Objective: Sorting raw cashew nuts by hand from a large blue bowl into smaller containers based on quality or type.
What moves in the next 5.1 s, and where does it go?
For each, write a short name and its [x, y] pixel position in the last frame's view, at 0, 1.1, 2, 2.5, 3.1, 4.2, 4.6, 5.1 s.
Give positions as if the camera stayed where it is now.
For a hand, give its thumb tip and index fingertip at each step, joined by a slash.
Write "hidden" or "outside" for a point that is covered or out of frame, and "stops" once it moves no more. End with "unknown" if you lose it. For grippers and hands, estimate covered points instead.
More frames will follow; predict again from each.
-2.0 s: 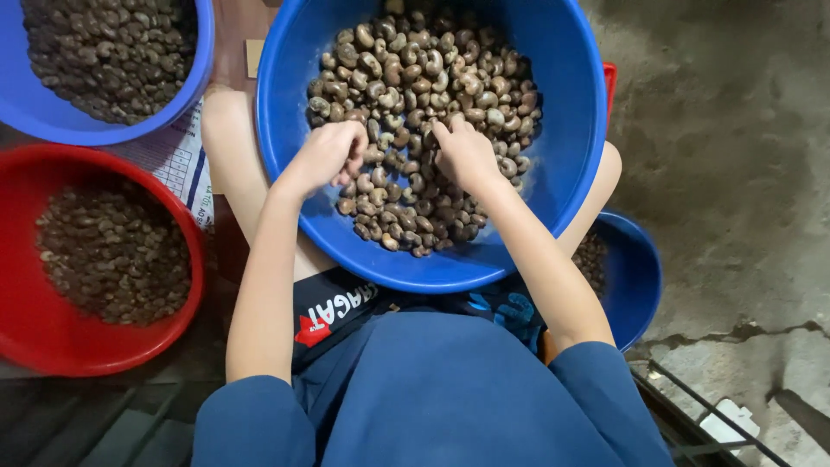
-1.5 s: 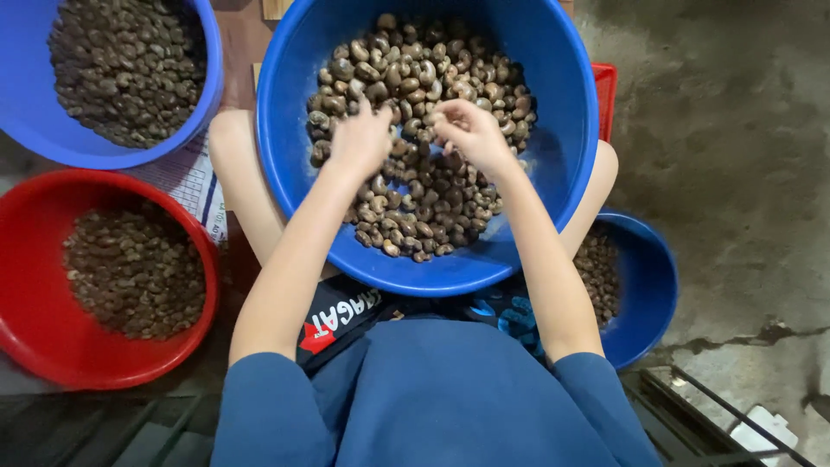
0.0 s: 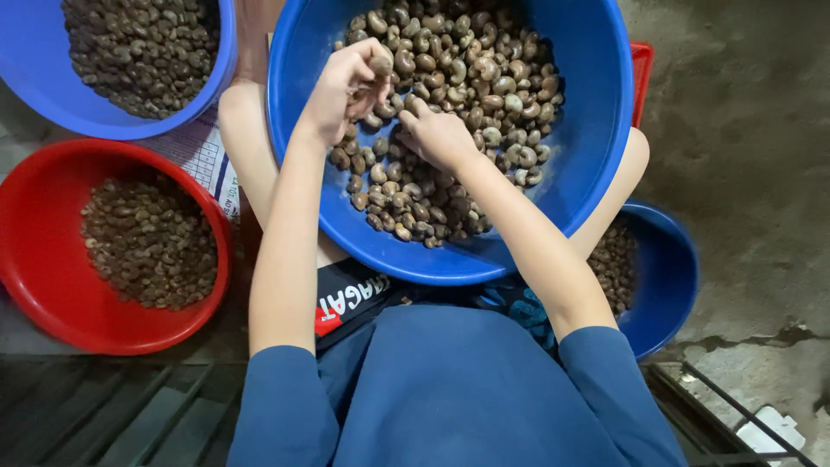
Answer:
small handful of cashew nuts: [418, 134] [689, 130] hidden hidden hidden hidden hidden hidden
left hand: [369, 75]/[385, 77] [412, 85]/[410, 81] [429, 111]/[428, 102] [406, 159]/[390, 148] [494, 103]/[500, 94] [446, 222]/[453, 198] [379, 145]/[372, 122] [379, 161]/[374, 132]
right hand: [409, 136]/[409, 117] [732, 118]/[722, 109] [441, 157]/[439, 140] [443, 126]/[447, 113] [499, 72]/[472, 89] [444, 122]/[451, 72] [401, 223]/[401, 175] [454, 161]/[448, 133]

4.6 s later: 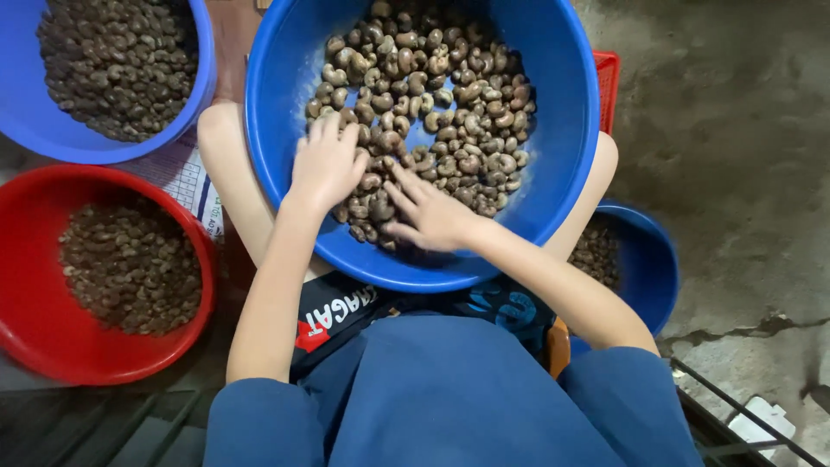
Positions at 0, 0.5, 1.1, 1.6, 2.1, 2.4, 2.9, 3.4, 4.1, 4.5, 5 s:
left hand: [364, 156]/[355, 133] [364, 171]/[358, 142] [382, 159]/[390, 149] [383, 136]/[384, 133] [371, 86]/[359, 96] [369, 96]/[356, 90] [370, 95]/[355, 89] [362, 88]/[354, 82] [357, 87]/[350, 78] [360, 88]/[352, 84] [359, 89]/[351, 88]
right hand: [389, 230]/[386, 184] [438, 168]/[430, 141] [433, 141]/[427, 127] [412, 176]/[398, 146] [478, 110]/[475, 70] [477, 152]/[442, 99] [454, 198]/[399, 191] [420, 140]/[383, 86] [466, 143]/[429, 96] [430, 232]/[375, 207] [473, 185]/[434, 127]

